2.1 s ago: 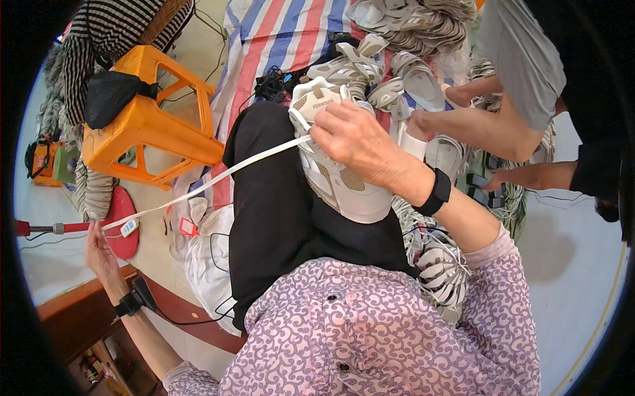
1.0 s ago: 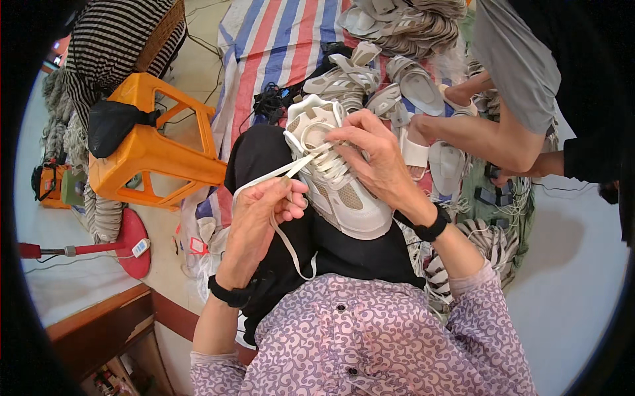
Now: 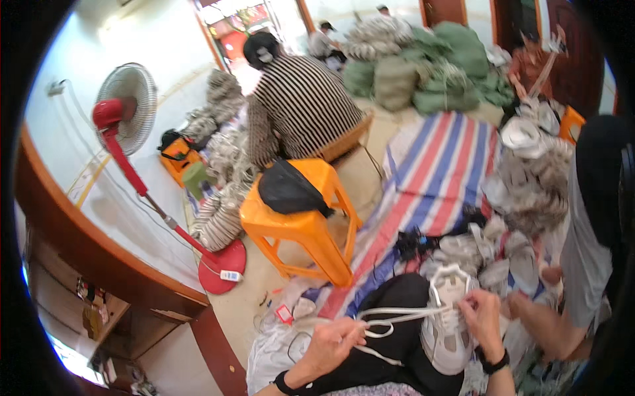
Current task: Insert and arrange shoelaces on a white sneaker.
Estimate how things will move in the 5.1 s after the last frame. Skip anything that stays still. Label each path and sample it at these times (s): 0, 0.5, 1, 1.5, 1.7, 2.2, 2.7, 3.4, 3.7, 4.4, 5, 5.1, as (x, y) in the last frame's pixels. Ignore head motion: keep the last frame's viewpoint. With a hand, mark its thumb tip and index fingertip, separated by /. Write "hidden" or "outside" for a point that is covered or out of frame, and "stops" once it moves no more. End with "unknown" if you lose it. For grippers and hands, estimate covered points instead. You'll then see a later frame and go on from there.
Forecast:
white and beige sneaker: (449, 322) (448, 309) (450, 316) (450, 313) (449, 313) (447, 313) (440, 317) (443, 323) stops
white flat shoelace: (412, 314) (398, 327) (439, 325) (441, 320) (441, 320) (440, 318) (437, 314) (443, 315) (450, 310) (453, 306) (447, 301) (448, 306)
left hand: (357, 329)/(363, 328) (354, 312)/(367, 296) (436, 306)/(433, 311) (432, 297)/(426, 295) (438, 299)/(430, 298) (434, 300)/(428, 300) (433, 296)/(432, 306) (437, 307)/(435, 302) (434, 305)/(438, 300) (374, 254)/(384, 251) (291, 231)/(299, 219) (357, 266)/(363, 254)
right hand: (461, 304)/(465, 304) (435, 327)/(442, 329) (425, 349)/(432, 349) (426, 347)/(433, 347) (425, 346)/(432, 344) (425, 345)/(430, 341) (455, 331)/(456, 321) (455, 304)/(454, 298) (474, 297)/(472, 290) (532, 282)/(527, 281) (604, 263)/(602, 257) (543, 288)/(541, 279)

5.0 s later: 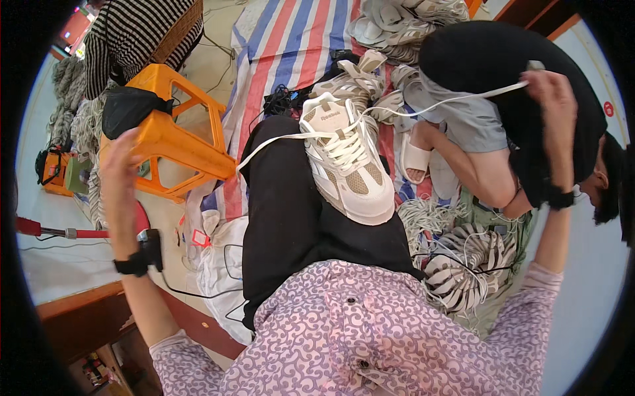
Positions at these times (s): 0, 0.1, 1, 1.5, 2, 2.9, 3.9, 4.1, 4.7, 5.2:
white flat shoelace: (342, 142) (341, 142) (340, 149) (341, 146) (348, 149) (340, 149) (331, 156) (330, 159) (335, 163) (342, 149)
left hand: (130, 143)/(136, 127) (206, 137)/(210, 122) (312, 143)/(310, 158) (229, 154)/(237, 164) (56, 235)/(55, 214) (297, 137)/(299, 138) (313, 155)/(312, 163) (312, 151)/(310, 161) (308, 151)/(309, 156) (313, 162)/(311, 165)
right hand: (539, 78)/(533, 73) (462, 96)/(455, 87) (367, 130)/(377, 133) (404, 108)/(401, 111) (517, 135)/(513, 126) (373, 128)/(368, 126) (333, 131)/(332, 124) (326, 140)/(323, 134) (327, 142)/(321, 137) (354, 97)/(354, 99)

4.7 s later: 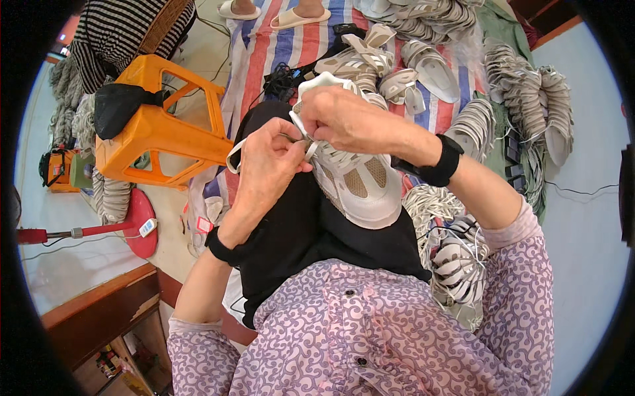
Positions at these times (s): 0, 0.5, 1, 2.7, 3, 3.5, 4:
white and beige sneaker: (352, 160) (344, 151) (344, 151) (348, 149) (346, 145) (350, 139) (349, 148)
white flat shoelace: (332, 155) (338, 141) (334, 132) (331, 130) (331, 125) (337, 123) (292, 103)
left hand: (302, 143)/(304, 148) (306, 157)/(305, 158) (294, 153)/(298, 142) (282, 106)/(282, 105) (249, 109)/(251, 107) (110, 175)/(111, 175) (61, 158)/(64, 157)
right hand: (322, 133)/(315, 127) (350, 81)/(351, 83) outside (355, 122)/(359, 117) (358, 120)/(359, 117) (371, 101)/(364, 97) (348, 123)/(328, 108)

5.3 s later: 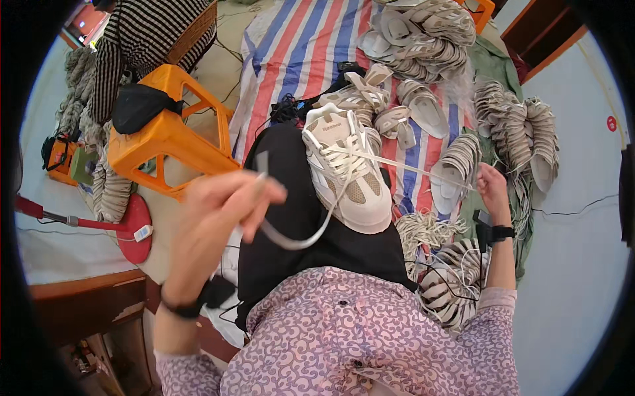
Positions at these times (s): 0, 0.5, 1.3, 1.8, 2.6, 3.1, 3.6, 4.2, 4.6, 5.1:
white flat shoelace: (347, 158) (341, 163) (342, 160) (336, 163) (339, 155) (340, 147) (345, 147) (342, 157) (333, 161) (323, 161)
left hand: (260, 185)/(277, 200) (303, 153)/(304, 168) (305, 151)/(297, 158) (302, 153)/(301, 161) (303, 162)/(307, 161) (278, 167)/(280, 173) (318, 151)/(311, 144) (334, 129)/(336, 125) (333, 132)/(333, 129) (321, 117)/(318, 116)
right hand: (483, 167)/(480, 163) (424, 152)/(423, 154) (362, 129)/(363, 133) (340, 130)/(342, 124) (394, 69)/(396, 65) (411, 62)/(400, 61) (470, 38)/(463, 36) (360, 133)/(358, 134) (348, 137)/(348, 138) (338, 150)/(337, 142)

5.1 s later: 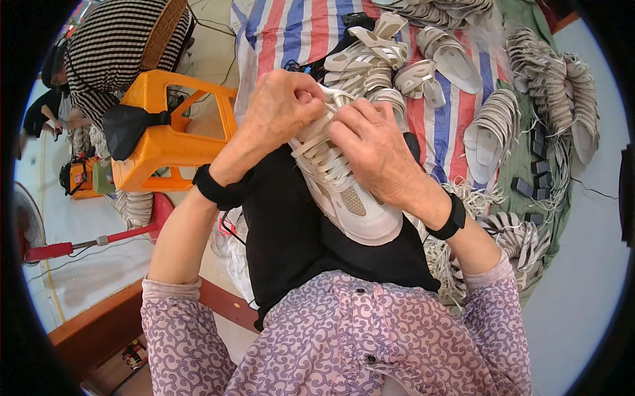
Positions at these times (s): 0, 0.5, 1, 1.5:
white flat shoelace: (325, 158) (334, 141) (335, 136) (325, 135)
left hand: (317, 102)/(314, 99) (216, 128)/(218, 126) (153, 174)/(153, 174) (132, 119)/(137, 114)
right hand: (343, 142)/(339, 135) (347, 107)/(348, 107) (348, 118)/(346, 117) (348, 122)/(334, 119)

